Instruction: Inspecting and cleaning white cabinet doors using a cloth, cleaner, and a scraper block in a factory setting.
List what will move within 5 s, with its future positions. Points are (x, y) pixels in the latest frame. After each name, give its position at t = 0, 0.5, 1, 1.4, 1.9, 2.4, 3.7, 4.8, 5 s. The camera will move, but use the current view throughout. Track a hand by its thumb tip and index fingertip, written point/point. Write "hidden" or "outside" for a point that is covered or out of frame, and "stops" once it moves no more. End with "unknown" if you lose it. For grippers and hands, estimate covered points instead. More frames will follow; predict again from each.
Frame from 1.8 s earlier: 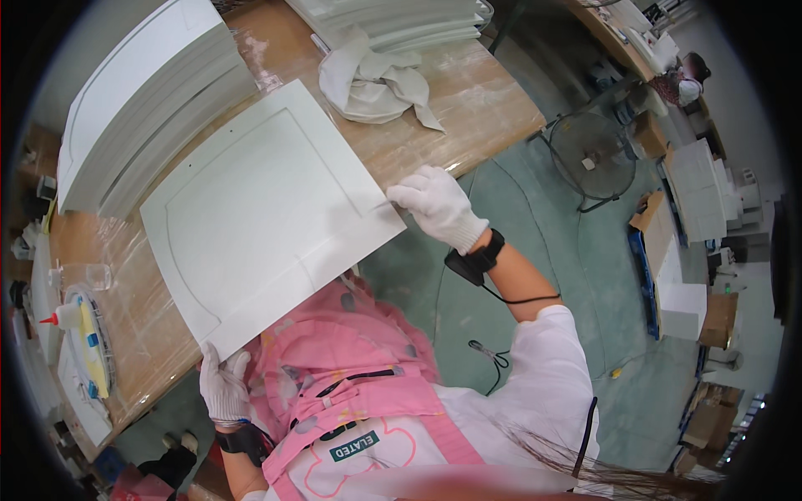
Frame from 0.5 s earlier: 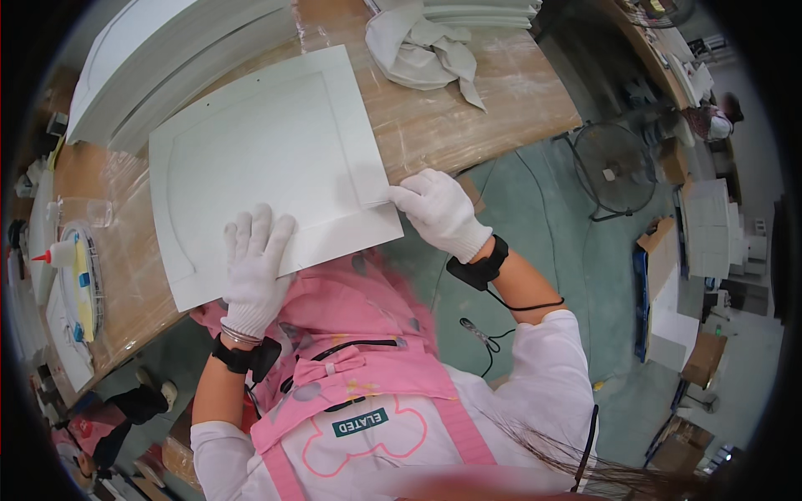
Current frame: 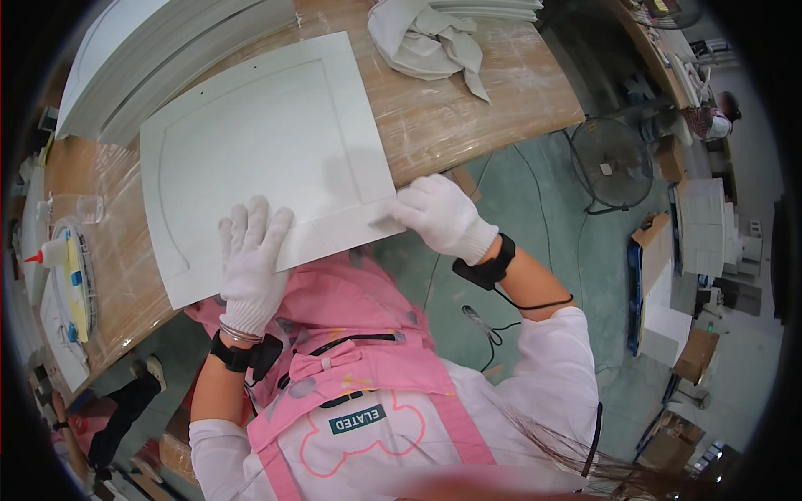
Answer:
white cabinet door: (263, 167) (264, 169) (264, 169) (256, 182) (252, 180) stops
small metal scraper blade: (380, 219) (391, 230) (384, 226) (358, 214) (354, 183) (347, 78) (328, 109) (326, 134) (334, 115)
left hand: (277, 251)/(282, 212) (275, 254)/(282, 212) (270, 259)/(282, 217) (261, 283)/(273, 251) (261, 285)/(273, 257) stops
right hand: (410, 220)/(395, 209) (412, 232)/(402, 225) (408, 223)/(396, 216) (382, 208)/(375, 203) (380, 172)/(368, 167) (364, 74)/(361, 72) (354, 110)/(336, 102) (356, 141)/(335, 131) (361, 135)/(337, 118)

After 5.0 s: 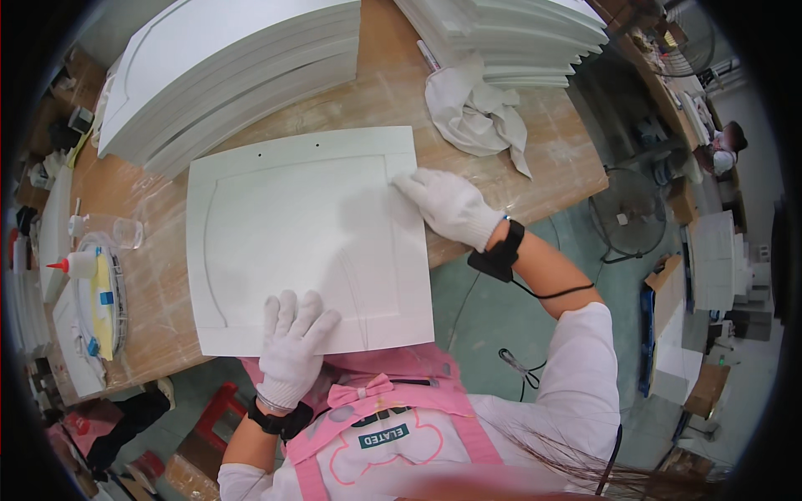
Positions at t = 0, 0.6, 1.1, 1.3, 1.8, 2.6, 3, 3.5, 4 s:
white cabinet door: (306, 240) (305, 243) (306, 243) (306, 244) (305, 247) (300, 254) (319, 253) stops
small metal scraper blade: (392, 184) (391, 230) (394, 213) (395, 205) (403, 243) (399, 225) (390, 172) (390, 147) (391, 147)
left hand: (317, 337)/(330, 315) (314, 337)/(330, 315) (315, 335)/(327, 314) (314, 334)/(327, 312) (315, 331)/(324, 309) (217, 344)/(215, 336) (204, 320)/(200, 303) (230, 305)/(216, 277) (235, 308)/(215, 270)
right hand: (418, 206)/(395, 188) (421, 230)/(394, 219) (423, 288)/(392, 279) (415, 229)/(394, 209) (422, 265)/(410, 250) (415, 236)/(401, 234) (391, 182)/(393, 181) (391, 160)/(396, 154) (390, 162)/(394, 154)

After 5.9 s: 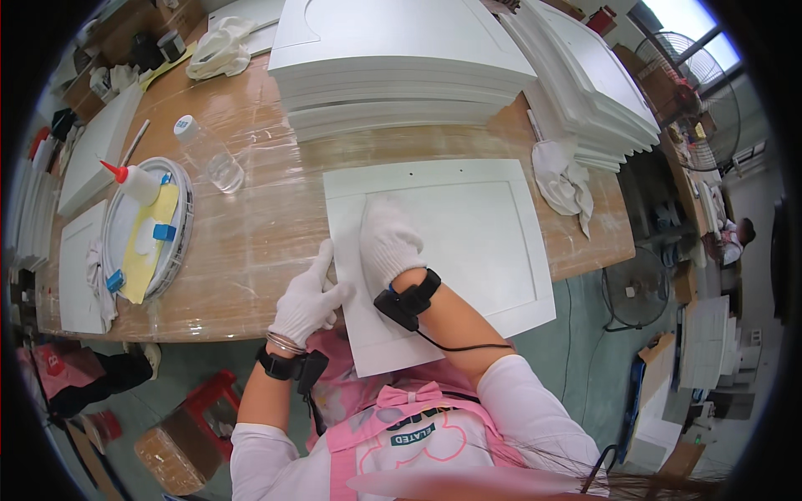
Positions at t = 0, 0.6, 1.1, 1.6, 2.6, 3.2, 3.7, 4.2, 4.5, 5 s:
white cabinet door: (444, 261) (427, 259) (424, 248) (427, 252) (435, 253) (425, 248) (421, 249) (419, 248) (412, 254) (424, 256)
small metal scraper blade: hidden (416, 202) (382, 199) hidden hidden hidden hidden hidden hidden hidden
white cleaning cloth: (563, 183) (563, 183) (563, 183) (563, 183) (530, 212) (351, 284) (357, 316) (364, 345) (417, 331) (392, 370)
left hand: (347, 290)/(324, 247) (339, 290)/(322, 256) (339, 296)/(318, 267) (340, 292)/(319, 263) (360, 342)/(368, 336) (357, 337)/(365, 325) (351, 339)/(360, 328) (320, 326)/(351, 316) (305, 317)/(334, 314) (160, 297)/(173, 278)
right hand: (378, 225)/(381, 218) (434, 203)/(433, 200) (414, 207)/(404, 197) (410, 172)/(406, 166) (535, 168)/(509, 160) (335, 283)/(309, 247) (347, 318)/(320, 298) (373, 361)/(342, 351) (414, 311)/(386, 292) (368, 365)/(334, 334)

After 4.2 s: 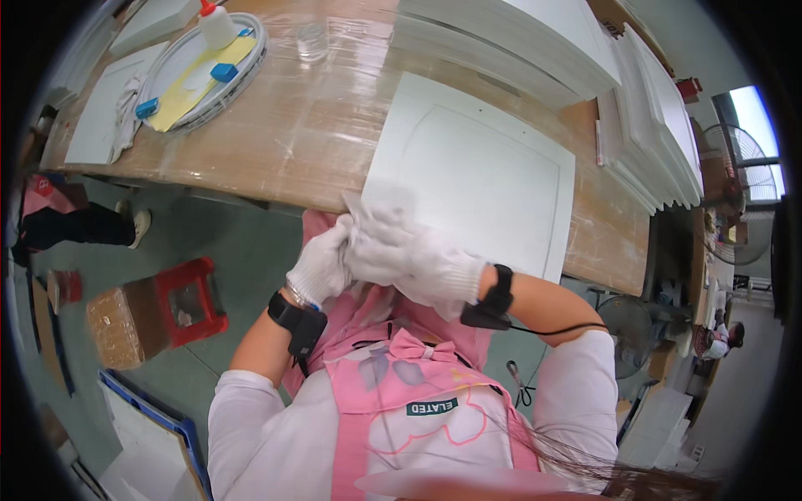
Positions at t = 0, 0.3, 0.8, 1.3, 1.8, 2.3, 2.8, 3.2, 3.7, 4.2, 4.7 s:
white cleaning cloth: (388, 244) (448, 250) (418, 268) (365, 298) (376, 283) (393, 255) (446, 185) (425, 181) (435, 156) (428, 150) (427, 146)
left hand: (344, 217)/(377, 222) (336, 198)/(363, 211) (210, 101)/(241, 82) (223, 80)/(259, 57) (203, 108)/(240, 78) unknown
right hand: (391, 264)/(365, 240) (453, 229)/(432, 201) (397, 253)/(373, 209) (344, 305)/(306, 224) (361, 264)/(333, 207) (390, 209)/(360, 182) (489, 135)/(478, 131) (448, 154)/(446, 128) (472, 100)/(455, 92) (471, 95)/(451, 89) (457, 104)/(447, 96)

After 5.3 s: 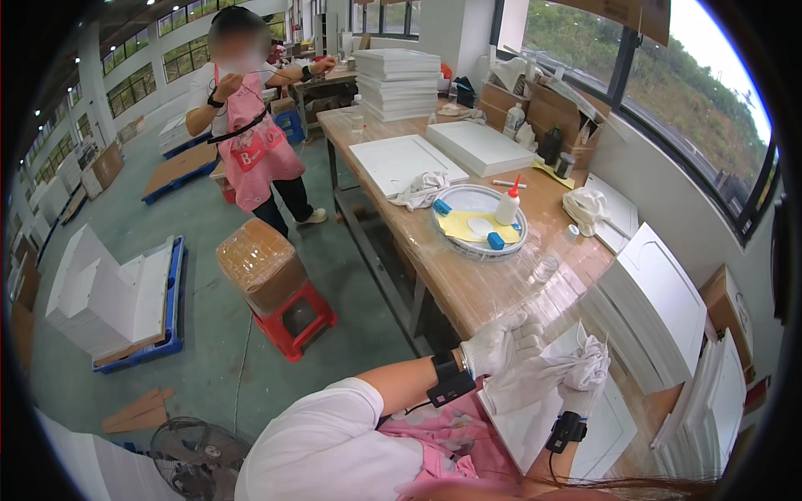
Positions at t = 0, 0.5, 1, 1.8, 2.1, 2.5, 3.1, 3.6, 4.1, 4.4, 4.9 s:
white cleaning cloth: (556, 372) (556, 374) (556, 374) (553, 373) (554, 377) (552, 396) (552, 413) stops
right hand: (595, 359)/(590, 347) (587, 360)/(585, 347) (586, 358)/(583, 345) (588, 357)/(580, 346) (592, 356)/(585, 349) (577, 379)/(585, 369) (573, 416)/(589, 403) (580, 399)/(595, 390) (567, 422)/(586, 412) (553, 433)/(577, 426) (562, 424)/(583, 415)

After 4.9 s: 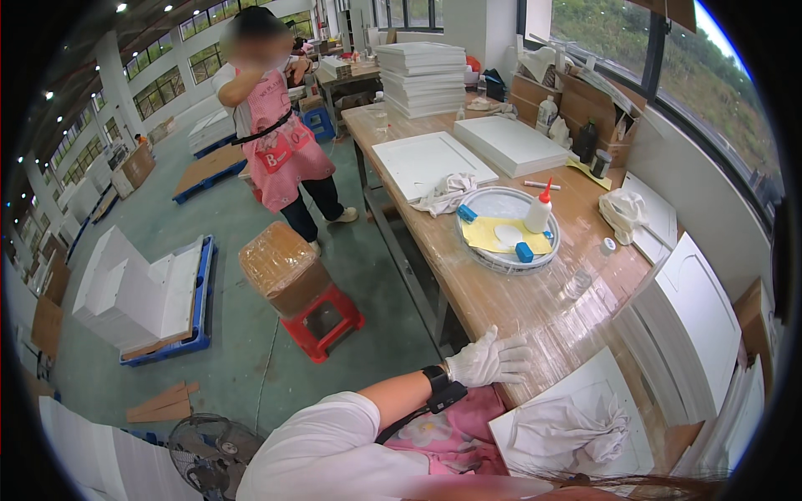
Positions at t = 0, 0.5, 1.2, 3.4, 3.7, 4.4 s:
white cabinet door: (576, 426) (576, 426) (576, 426) (576, 426) (576, 426) (574, 448)
white cleaning cloth: (571, 431) (570, 435) (570, 434) (574, 435) (580, 425) (631, 431)
left hand: (493, 325)/(524, 341) (492, 325)/(523, 341) (492, 325)/(523, 341) (490, 330)/(521, 347) (493, 327)/(517, 342) (544, 397)/(551, 410)
right hand: (580, 448)/(602, 439) (597, 435)/(610, 429) (578, 450)/(602, 441) (561, 468)/(579, 456) (604, 423)/(607, 418) (637, 415)/(655, 412)

